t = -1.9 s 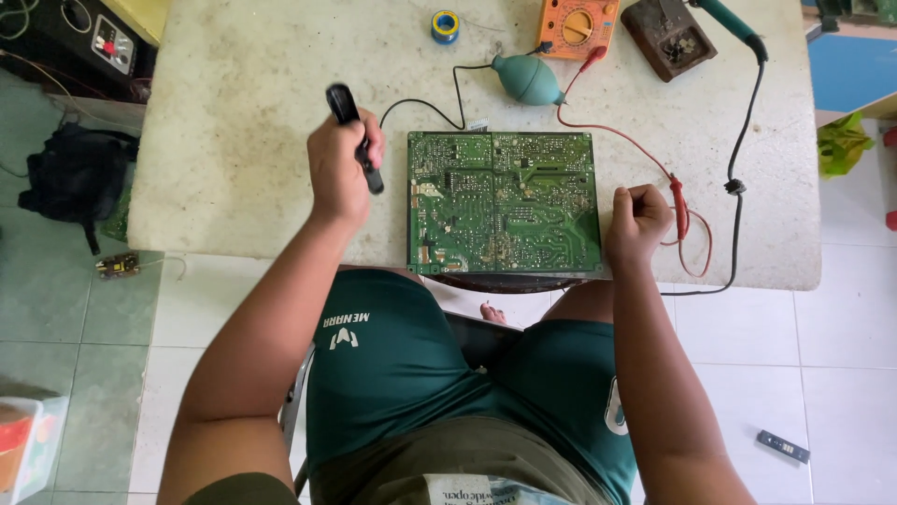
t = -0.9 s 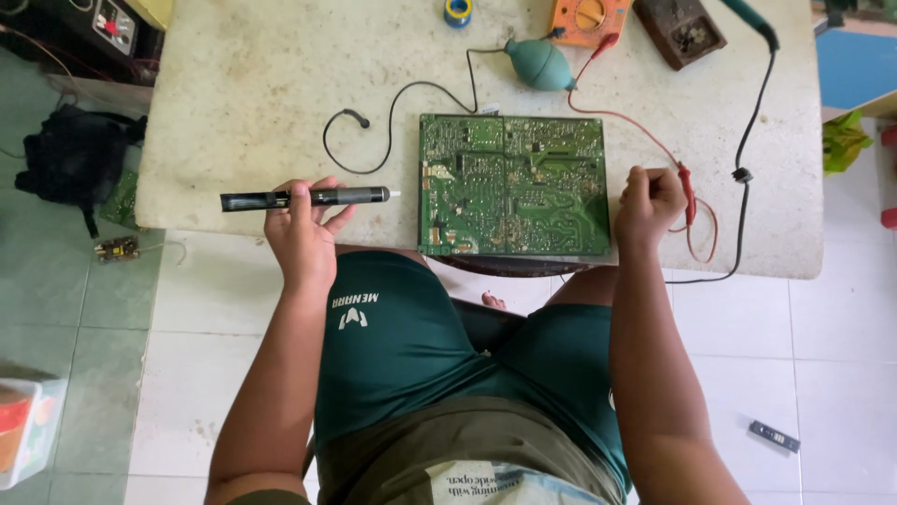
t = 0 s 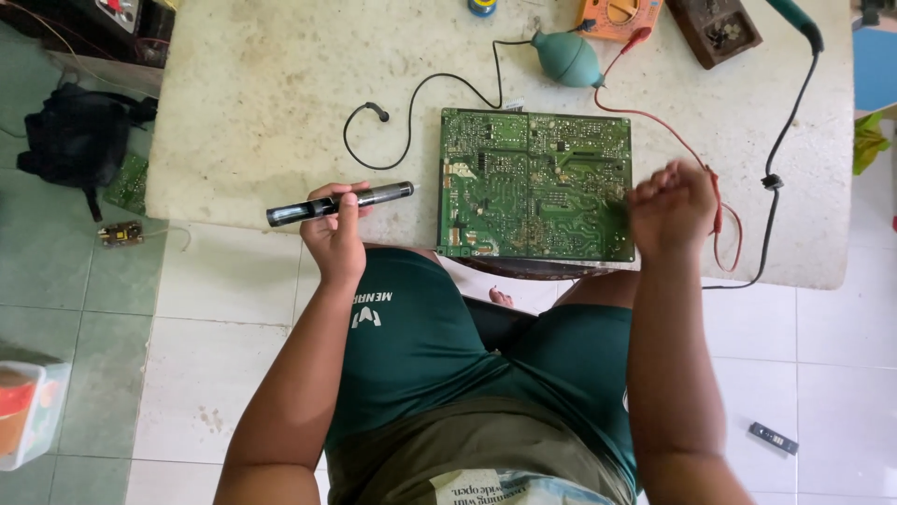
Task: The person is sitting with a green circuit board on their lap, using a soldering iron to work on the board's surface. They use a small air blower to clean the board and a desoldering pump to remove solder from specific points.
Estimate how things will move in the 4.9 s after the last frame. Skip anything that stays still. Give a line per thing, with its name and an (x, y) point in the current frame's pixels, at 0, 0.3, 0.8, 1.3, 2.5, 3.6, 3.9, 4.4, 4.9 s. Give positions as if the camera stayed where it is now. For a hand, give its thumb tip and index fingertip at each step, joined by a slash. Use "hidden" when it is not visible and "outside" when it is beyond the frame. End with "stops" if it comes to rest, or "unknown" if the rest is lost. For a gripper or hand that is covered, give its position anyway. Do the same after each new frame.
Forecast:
black and silver desoldering pump: (343, 203) (343, 205) (345, 200) (346, 206) (342, 208) (498, 154) (509, 150) stops
teal soldering iron: (785, 7) (785, 7) (785, 7) (785, 7) (883, 234) (672, 214) stops
left hand: (352, 191)/(349, 188) (352, 194)/(352, 189) (354, 194)/(354, 188) (354, 199)/(354, 193) (350, 201)/(344, 190) (514, 159)/(508, 146) (527, 156)/(523, 135) (524, 159)/(521, 145) (524, 163)/(521, 149)
right hand: (679, 164)/(674, 172) (697, 231)/(698, 237) (768, 161)/(756, 168) (787, 6)/(754, 20) outside/(896, 278) (667, 236)/(681, 234) (662, 234)/(676, 234) stops

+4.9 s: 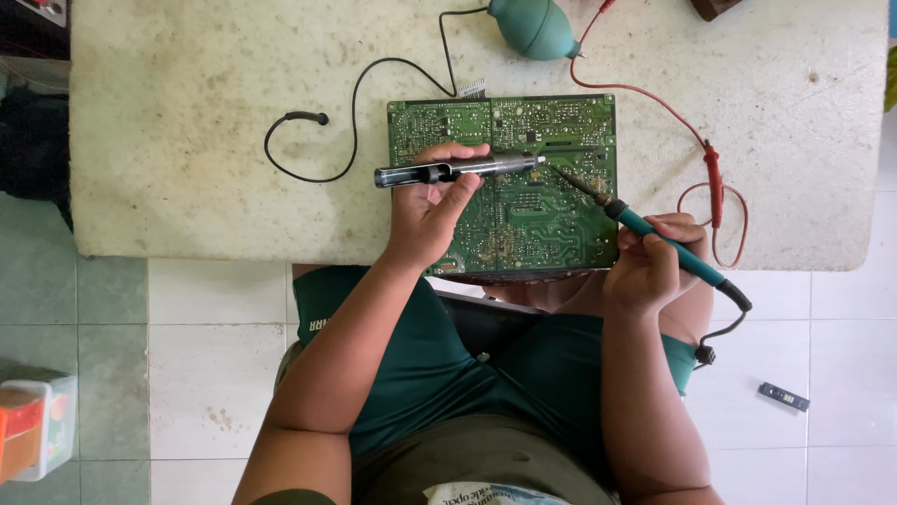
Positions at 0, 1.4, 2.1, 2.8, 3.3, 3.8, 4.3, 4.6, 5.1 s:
black and silver desoldering pump: (457, 170) (460, 172) (461, 173) (466, 175) (467, 174) (467, 175) (359, 190) (280, 257) (301, 240)
teal soldering iron: (646, 230) (644, 226) (644, 225) (646, 224) (647, 225) (645, 223) (651, 229) (661, 233) (676, 240)
left hand: (476, 177)/(473, 158) (480, 181)/(475, 160) (481, 180)/(476, 157) (484, 181)/(480, 159) (486, 184)/(484, 160) (487, 186)/(486, 160) (372, 183)/(374, 170) (227, 315)/(298, 259) (270, 242)/(317, 244)
right hand: (646, 240)/(659, 241) (645, 233)/(659, 236) (645, 234)/(660, 235) (648, 232)/(661, 234) (648, 232)/(661, 232) (648, 232)/(661, 232) (658, 238)/(669, 235) (666, 242)/(678, 241) (680, 251)/(693, 249)

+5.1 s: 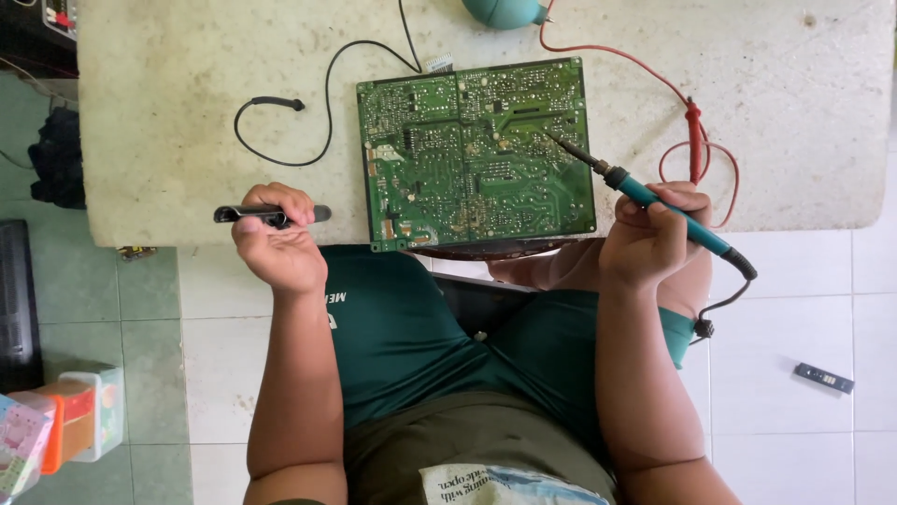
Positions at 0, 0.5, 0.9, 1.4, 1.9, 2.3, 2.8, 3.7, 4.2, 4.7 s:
black and silver desoldering pump: (272, 215) (259, 216) (238, 236) (440, 174) (444, 167) (448, 170) (450, 171) (453, 174) (446, 177) (338, 230)
teal soldering iron: (649, 198) (653, 230) (655, 230) (646, 237) (647, 232) (645, 233) (645, 232) (640, 230) (650, 240) (652, 236)
left hand: (239, 216)/(290, 220) (269, 213)/(278, 213) (248, 226)/(242, 215) (446, 166)/(445, 158) (453, 163)/(454, 152) (461, 167)/(462, 155) (463, 169)/(464, 156) (470, 174)/(471, 161) (457, 172)/(460, 165) (233, 281)/(361, 252)
right hand: (655, 210)/(667, 206) (659, 238)/(668, 232) (669, 240)/(674, 233) (655, 242)/(659, 244) (657, 239)/(661, 237) (655, 238)/(658, 238) (655, 238)/(659, 238) (649, 234)/(651, 234) (662, 244)/(665, 246) (671, 242)/(669, 248)

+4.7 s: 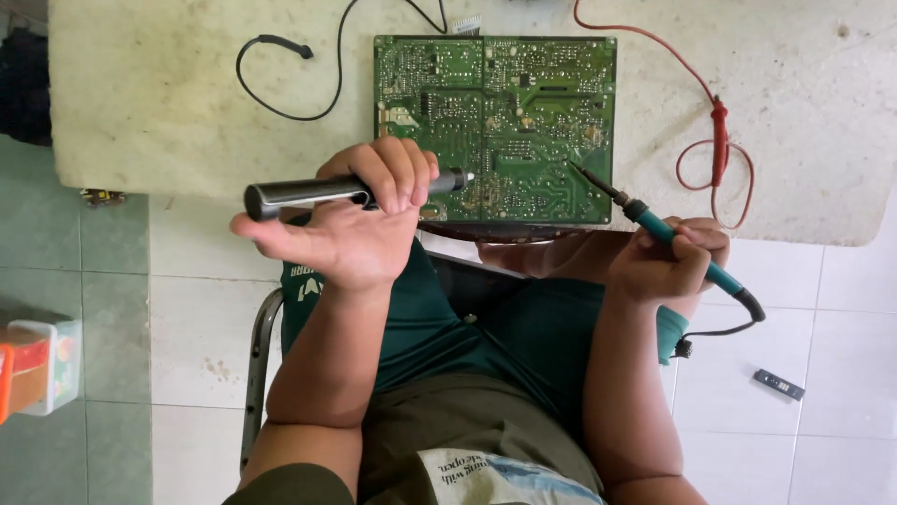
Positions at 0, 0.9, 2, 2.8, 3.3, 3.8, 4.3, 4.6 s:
black and silver desoldering pump: (359, 189) (429, 138) (470, 141) (466, 141) (420, 148) (382, 178) (375, 175) (378, 152)
left hand: (236, 235)/(382, 217) (453, 138)/(449, 119) (489, 143)/(491, 136) (482, 138)/(482, 135) (435, 150)/(436, 147) (306, 201)/(412, 209) (364, 178)/(398, 204) (357, 147)/(389, 152)

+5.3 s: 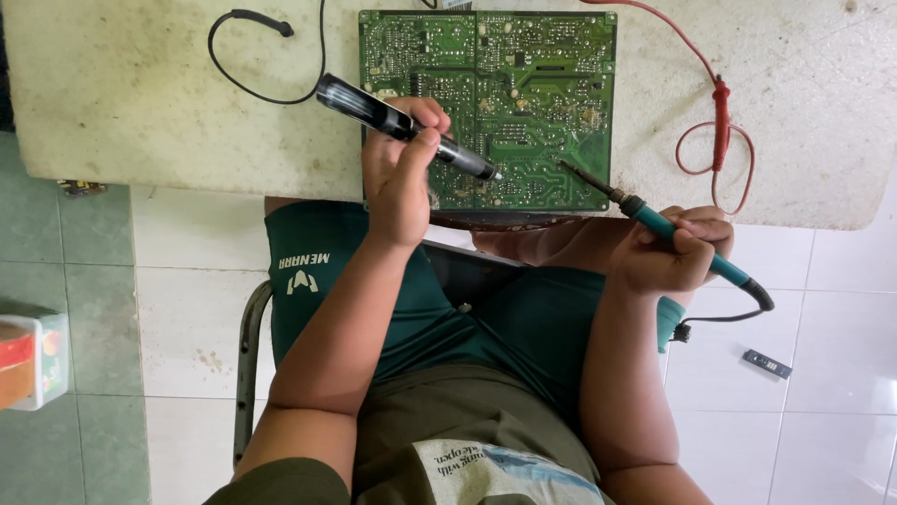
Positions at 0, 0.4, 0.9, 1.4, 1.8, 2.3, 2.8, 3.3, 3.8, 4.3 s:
black and silver desoldering pump: (408, 129) (462, 139) (463, 139) (453, 136) (405, 140) (285, 161) (229, 134) (225, 151) (226, 163) (423, 153)
left hand: (431, 128)/(427, 123) (478, 145)/(486, 134) (479, 138)/(481, 131) (470, 136)/(476, 130) (432, 137)/(439, 131) (216, 177)/(322, 183) (229, 121)/(250, 129) (247, 134)/(252, 132) (243, 142)/(245, 136) (442, 152)/(444, 138)

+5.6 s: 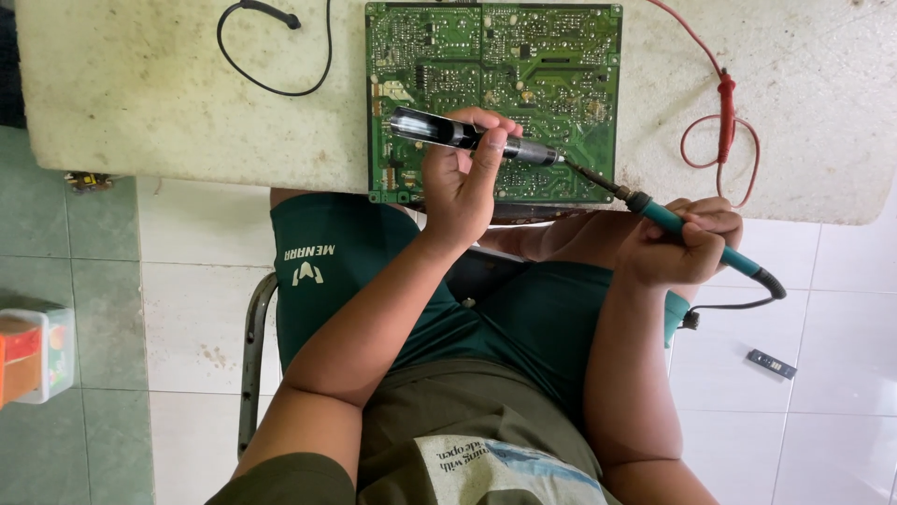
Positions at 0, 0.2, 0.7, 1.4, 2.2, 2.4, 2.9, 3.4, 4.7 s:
black and silver desoldering pump: (474, 137) (469, 135) (245, 144) (263, 143) (247, 118) (249, 116) (292, 135) (350, 141) (265, 128)
left hand: (496, 136)/(501, 128) (486, 134)/(493, 126) (193, 174)/(270, 139) (250, 139)/(283, 136) (281, 115)/(261, 100) (287, 115)/(260, 98) (313, 125)/(292, 111) (363, 120)/(341, 124) (265, 123)/(272, 108)
right hand: (694, 227)/(691, 235) (693, 226)/(692, 234) (693, 226)/(691, 234) (694, 227)/(691, 235) (678, 223)/(680, 225) stops

